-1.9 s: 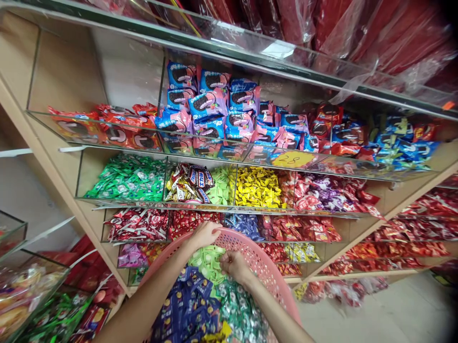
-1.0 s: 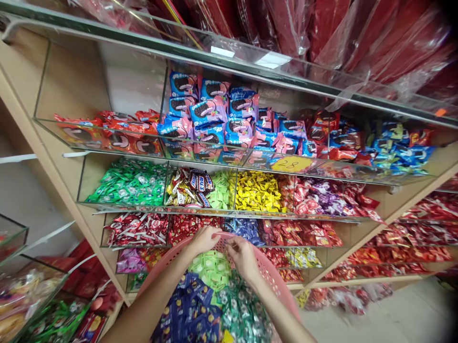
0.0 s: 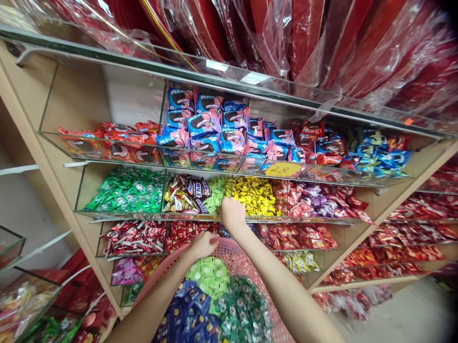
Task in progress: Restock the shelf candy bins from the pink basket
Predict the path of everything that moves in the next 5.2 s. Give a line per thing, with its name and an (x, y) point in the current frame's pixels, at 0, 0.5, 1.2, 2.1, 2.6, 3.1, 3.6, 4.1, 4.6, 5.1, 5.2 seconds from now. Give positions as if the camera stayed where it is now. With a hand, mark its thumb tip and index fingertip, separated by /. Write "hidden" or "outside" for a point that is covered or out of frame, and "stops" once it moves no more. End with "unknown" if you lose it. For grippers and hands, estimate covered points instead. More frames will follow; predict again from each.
pink plastic basket of candies: (216, 304) (214, 303) (214, 310) (214, 312) (205, 307) (200, 310) (201, 311) (206, 310) (210, 320) (208, 327) (207, 327)
light green wrapped candy: hidden (224, 212) (220, 245) hidden hidden hidden hidden hidden hidden hidden hidden
light green wrapped candy: hidden hidden hidden hidden hidden hidden hidden (217, 226) (228, 239) stops
left hand: (217, 241)/(221, 237) (217, 240)/(221, 236) (211, 243)/(220, 237) (208, 244)/(218, 235) (204, 244)/(213, 234) (196, 245)/(205, 234) (197, 243)/(205, 232) (203, 242)/(211, 236) (211, 250)/(218, 239) (202, 242)/(202, 246) (203, 242)/(198, 252)
right hand: (226, 204)/(224, 206) (234, 211)/(232, 217) (228, 242)/(230, 249) (224, 262)/(227, 269) (224, 225)/(228, 240) (211, 204)/(216, 202) (213, 200)/(215, 202) (222, 231)/(220, 235) (233, 243)/(231, 246) (232, 245)/(231, 249) (231, 247)/(230, 250)

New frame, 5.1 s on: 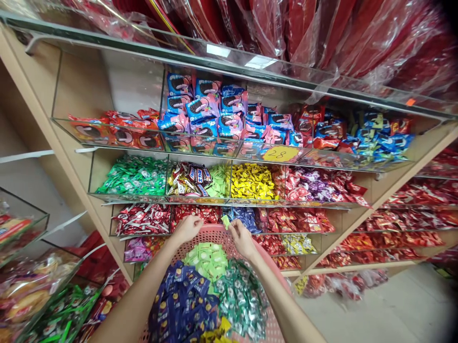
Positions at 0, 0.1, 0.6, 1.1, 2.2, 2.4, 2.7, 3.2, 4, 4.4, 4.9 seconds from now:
light green wrapped candy: (225, 221) (224, 221) (228, 226) (223, 228) (214, 245) hidden hidden hidden hidden hidden hidden
left hand: (203, 223)/(203, 227) (204, 223)/(200, 232) (209, 226)/(201, 233) (210, 224)/(201, 233) (204, 225)/(197, 231) (205, 224)/(197, 232) (204, 224)/(197, 231) (202, 224)/(195, 232) (200, 221)/(193, 230) stops
right hand: (230, 225)/(230, 229) (230, 226)/(229, 229) (230, 232)/(231, 235) (229, 230)/(231, 231) (209, 252)/(212, 245) (210, 258)/(208, 255) (204, 268)/(203, 261) (198, 267)/(204, 260) (222, 185)/(218, 185) (219, 185)/(217, 186) (219, 187)/(217, 190)

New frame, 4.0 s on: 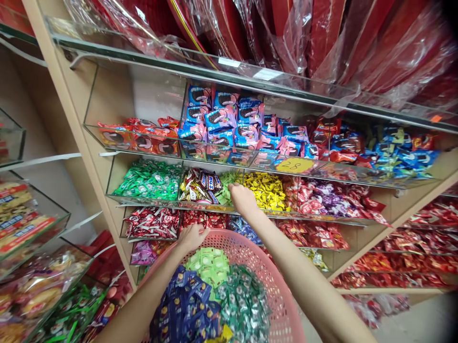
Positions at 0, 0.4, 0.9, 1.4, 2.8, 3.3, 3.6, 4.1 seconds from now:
right hand: (234, 193)/(230, 192) (231, 193)/(228, 194) (230, 194)/(228, 197) (220, 206)/(222, 207) (216, 264)/(218, 260) (211, 265)/(211, 260) stops

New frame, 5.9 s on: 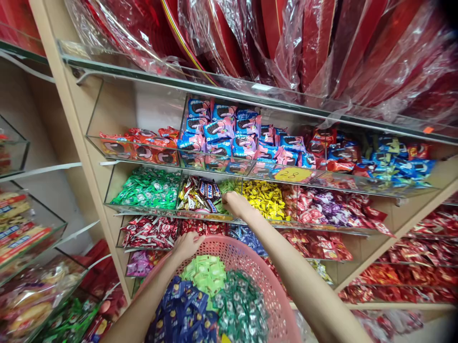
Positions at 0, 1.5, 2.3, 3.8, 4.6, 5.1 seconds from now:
pink plastic basket of candies: (216, 302) (215, 310) (216, 310) (216, 312) (218, 309) (215, 306)
right hand: (227, 205)/(224, 205) (223, 247)/(224, 253) (222, 259)/(225, 259) (218, 268)/(218, 275) (216, 266)/(216, 272) (222, 229)/(226, 239)

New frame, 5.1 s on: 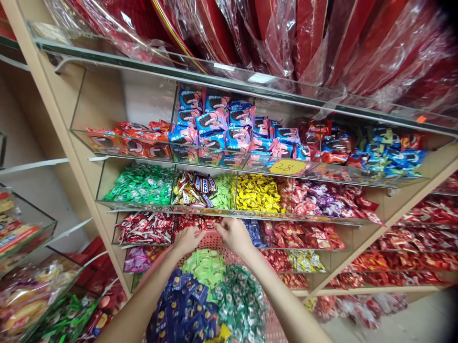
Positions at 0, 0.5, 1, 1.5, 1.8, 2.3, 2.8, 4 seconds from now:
light green wrapped candy: hidden hidden hidden (210, 224) (211, 245) hidden hidden hidden
left hand: (206, 231)/(198, 238) (198, 233)/(191, 240) (196, 231)/(190, 239) (199, 232)/(192, 239) (200, 233)/(193, 238) (203, 233)/(196, 239) (207, 232)/(199, 239) (207, 231)/(199, 238)
right hand: (217, 224)/(221, 233) (219, 191)/(219, 194) (221, 187)/(220, 189) (217, 222)/(218, 225) (217, 243)/(219, 246) (219, 259)/(222, 259) (226, 263)/(223, 263) (217, 259)/(217, 255)

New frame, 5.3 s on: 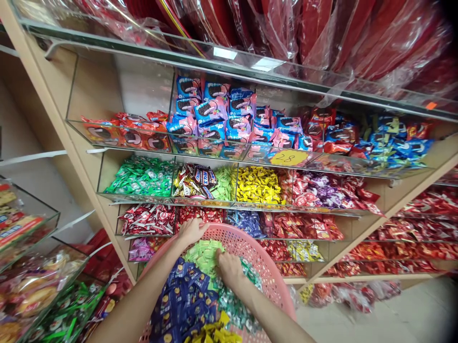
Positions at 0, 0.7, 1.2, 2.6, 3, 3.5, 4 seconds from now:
pink plastic basket of candies: (216, 291) (214, 286) (213, 286) (212, 282) (211, 285) (213, 286) (215, 287)
light green wrapped candy: hidden hidden hidden hidden (208, 212) (217, 214) (222, 226)
left hand: (209, 223)/(202, 228) (206, 223)/(198, 229) (202, 224)/(195, 230) (199, 223)/(192, 230) (202, 223)/(196, 227) (207, 223)/(199, 230) (208, 223)/(202, 229)
right hand: (219, 266)/(218, 252) (219, 255)/(221, 246) (223, 176)/(221, 179) (224, 184)/(222, 186) (214, 217)/(213, 220) (222, 224)/(222, 221) (219, 233)/(220, 217)

